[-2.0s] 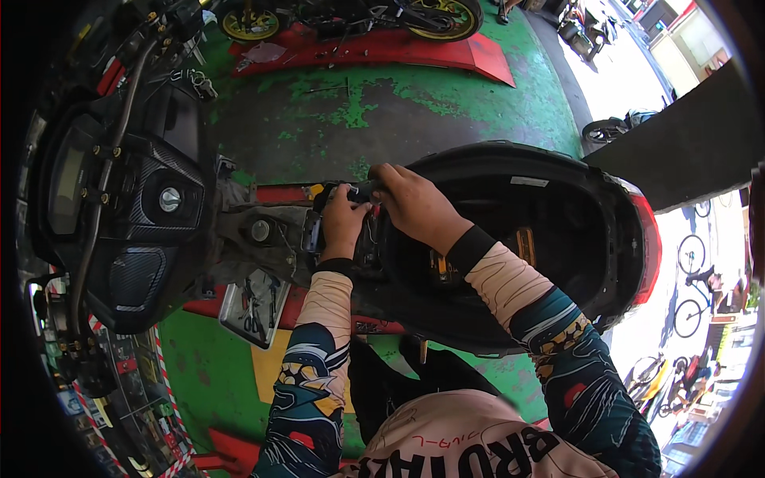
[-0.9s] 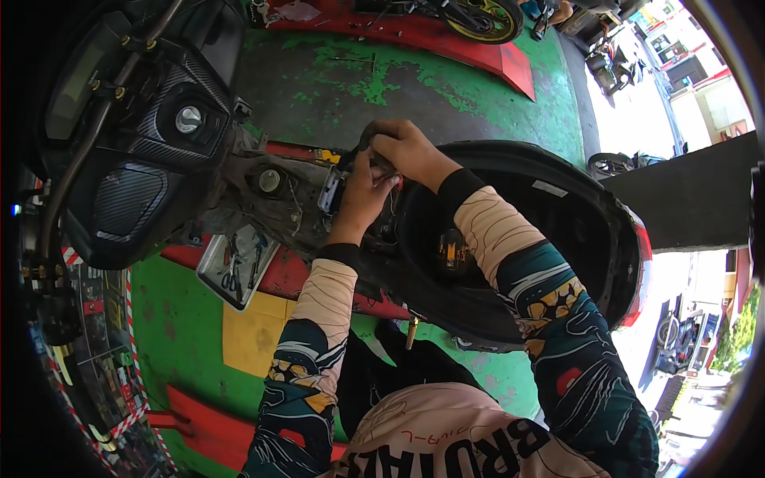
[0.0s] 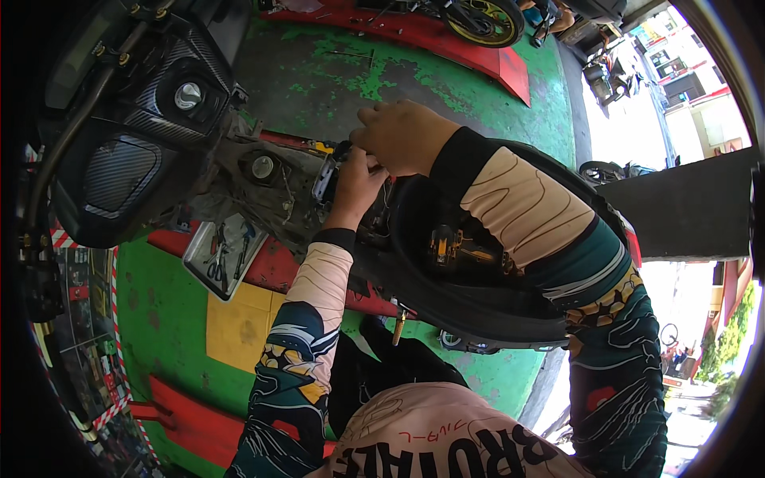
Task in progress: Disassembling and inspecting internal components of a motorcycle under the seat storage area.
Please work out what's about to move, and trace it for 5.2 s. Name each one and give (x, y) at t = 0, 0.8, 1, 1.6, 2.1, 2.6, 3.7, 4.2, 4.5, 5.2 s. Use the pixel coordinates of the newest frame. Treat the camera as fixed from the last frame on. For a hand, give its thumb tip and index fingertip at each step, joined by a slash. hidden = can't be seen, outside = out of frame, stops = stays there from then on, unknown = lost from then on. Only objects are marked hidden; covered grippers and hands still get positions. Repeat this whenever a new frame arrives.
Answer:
left hand: (396, 164)/(376, 136) (389, 167)/(370, 135) (396, 166)/(379, 137) (393, 165)/(381, 150) (391, 167)/(384, 152) (391, 189)/(379, 162) (396, 194)/(380, 172) (403, 181)/(377, 167) (401, 179)/(378, 166) (400, 178)/(387, 161)
right hand: (373, 152)/(365, 140) (366, 157)/(363, 134) (382, 158)/(381, 135) (375, 160)/(366, 140) (379, 166)/(364, 149) (421, 161)/(418, 148) (416, 165)/(417, 162) (411, 177)/(417, 174) (408, 175)/(413, 172) (405, 172)/(412, 171)

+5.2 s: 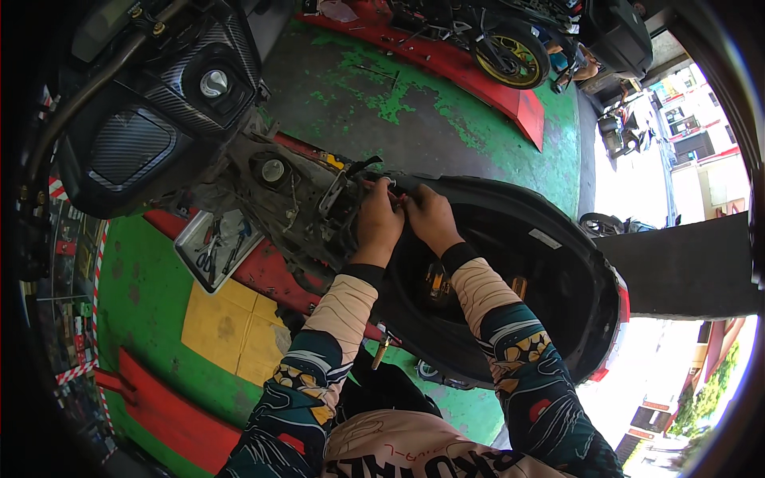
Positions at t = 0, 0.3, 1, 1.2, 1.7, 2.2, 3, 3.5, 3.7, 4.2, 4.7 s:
black-handled screwdriver: hidden hidden hidden hidden hidden hidden hidden (420, 169) (413, 178) (408, 179) (397, 181)
red battery cable with terminal cap: (398, 198) (396, 198) (391, 197) (394, 198) (390, 195) (384, 191) (380, 188) (389, 197) (397, 199) (401, 200) (404, 199)
left hand: (402, 203)/(393, 184) (401, 199)/(396, 183) (401, 204)/(386, 182) (404, 208)/(388, 183) (398, 207)/(375, 182) (377, 209)/(360, 183) (365, 202)/(356, 180) (382, 206)/(375, 185) (392, 207)/(384, 186) (402, 209)/(393, 187) (406, 209)/(397, 188)
right hand: (408, 198)/(416, 198) (406, 196)/(414, 196) (404, 201)/(410, 200) (405, 203)/(412, 202) (408, 202)/(414, 201) (397, 197)/(401, 197) (387, 204)/(391, 195) (423, 180)/(416, 149) (425, 178)/(418, 151) (418, 183)/(409, 161) (407, 188)/(399, 167)

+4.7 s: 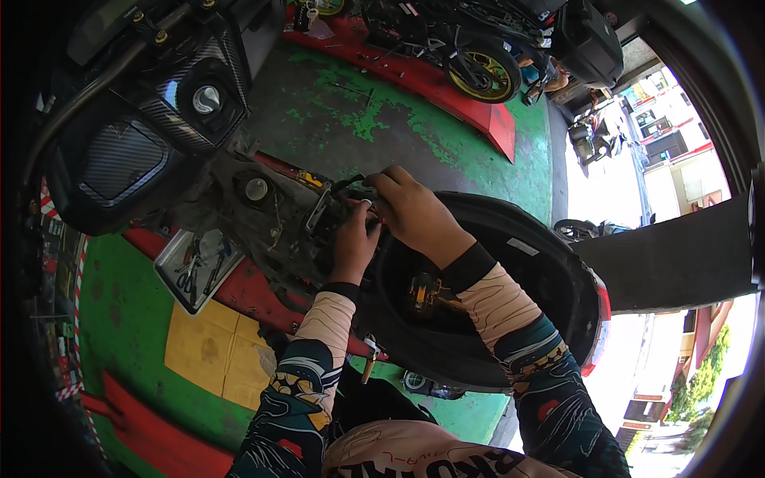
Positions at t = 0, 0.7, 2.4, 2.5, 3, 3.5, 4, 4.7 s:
black-handled screwdriver: (375, 197) hidden hidden hidden (371, 194) (363, 212) hidden hidden
black motorcycle battery: hidden hidden (370, 244) (370, 244) (370, 244) (370, 244) (350, 229) (353, 234)
left hand: (383, 225)/(374, 204) (382, 216)/(374, 206) (367, 213)/(356, 187) (367, 213)/(358, 183) (323, 226)/(313, 190) (330, 258)/(330, 227) (360, 262)/(332, 238) (390, 278)/(360, 252)
right hand: (384, 204)/(377, 183) (361, 194)/(383, 179) (358, 207)/(353, 197) (355, 203)/(354, 190) (356, 196)/(371, 182) (360, 218)/(365, 207) (350, 237)/(348, 224) (376, 254)/(376, 216)

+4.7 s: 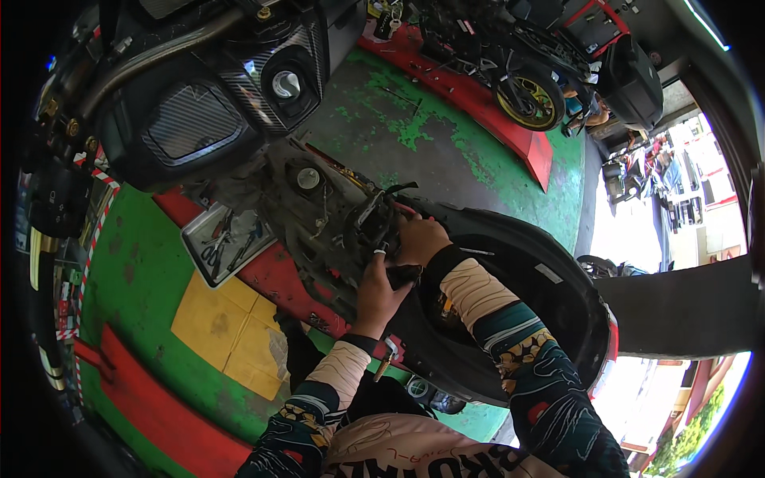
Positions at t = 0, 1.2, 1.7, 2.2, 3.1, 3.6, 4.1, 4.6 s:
black motorcycle battery: (386, 234) (396, 227) (483, 256) (494, 275) (487, 290) (495, 294) stops
left hand: (411, 282)/(387, 253) (414, 270)/(396, 246) (399, 262)/(385, 236) (376, 264)/(362, 238) (374, 290)/(364, 268) (341, 307)/(337, 289) (354, 311)/(335, 292) (318, 314)/(298, 299)
right hand: (401, 257)/(406, 221) (423, 257)/(423, 203) (484, 271)/(513, 233) (479, 283)/(507, 265) (476, 315)/(505, 288) (442, 350)/(457, 334) (422, 379)/(439, 364) (411, 339)/(431, 329)

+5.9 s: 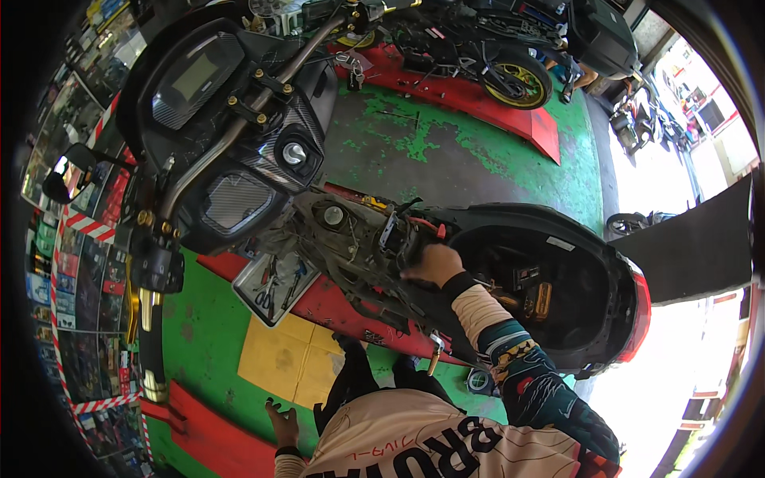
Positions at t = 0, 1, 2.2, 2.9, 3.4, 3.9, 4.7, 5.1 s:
black-handled screwdriver: (417, 249) (389, 289) (379, 280) (378, 275) (374, 273) (378, 276) (383, 272) (388, 270)
left hand: (294, 411)/(272, 399) (302, 273)/(297, 251) (370, 242)/(382, 210) (368, 243)/(378, 214) (365, 249)/(378, 216) (369, 251)/(384, 221) (367, 254)/(380, 222) (366, 252)/(377, 222)
right hand: (417, 272)/(428, 264) (390, 316)/(391, 304) (384, 284)/(373, 291) (377, 284)/(369, 285) (381, 280)/(362, 287) (380, 285)/(361, 295) (383, 281)/(369, 290) (396, 269)/(379, 278)

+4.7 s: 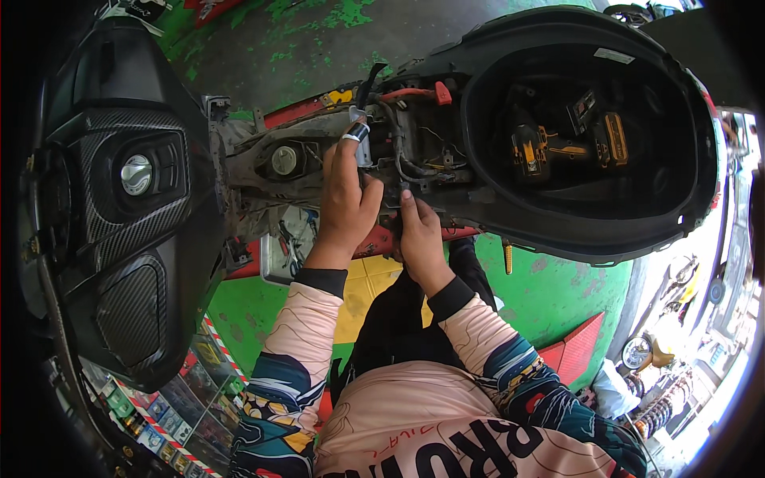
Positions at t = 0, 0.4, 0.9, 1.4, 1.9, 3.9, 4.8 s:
black-handled screwdriver: (402, 182) (404, 180) (431, 150) (414, 139) (429, 114) (507, 135) (441, 147)
left hand: (368, 179)/(359, 134) (366, 176)/(356, 135) (375, 172)/(365, 133) (384, 174)/(373, 136) (397, 173)/(384, 133) (485, 232)/(464, 207) (451, 262)/(425, 248)
right hand: (407, 193)/(398, 209) (413, 174)/(400, 195) (434, 138)/(436, 151) (444, 177)/(438, 148) (447, 109)/(453, 101) (497, 164)/(501, 142) (448, 161)/(452, 152)

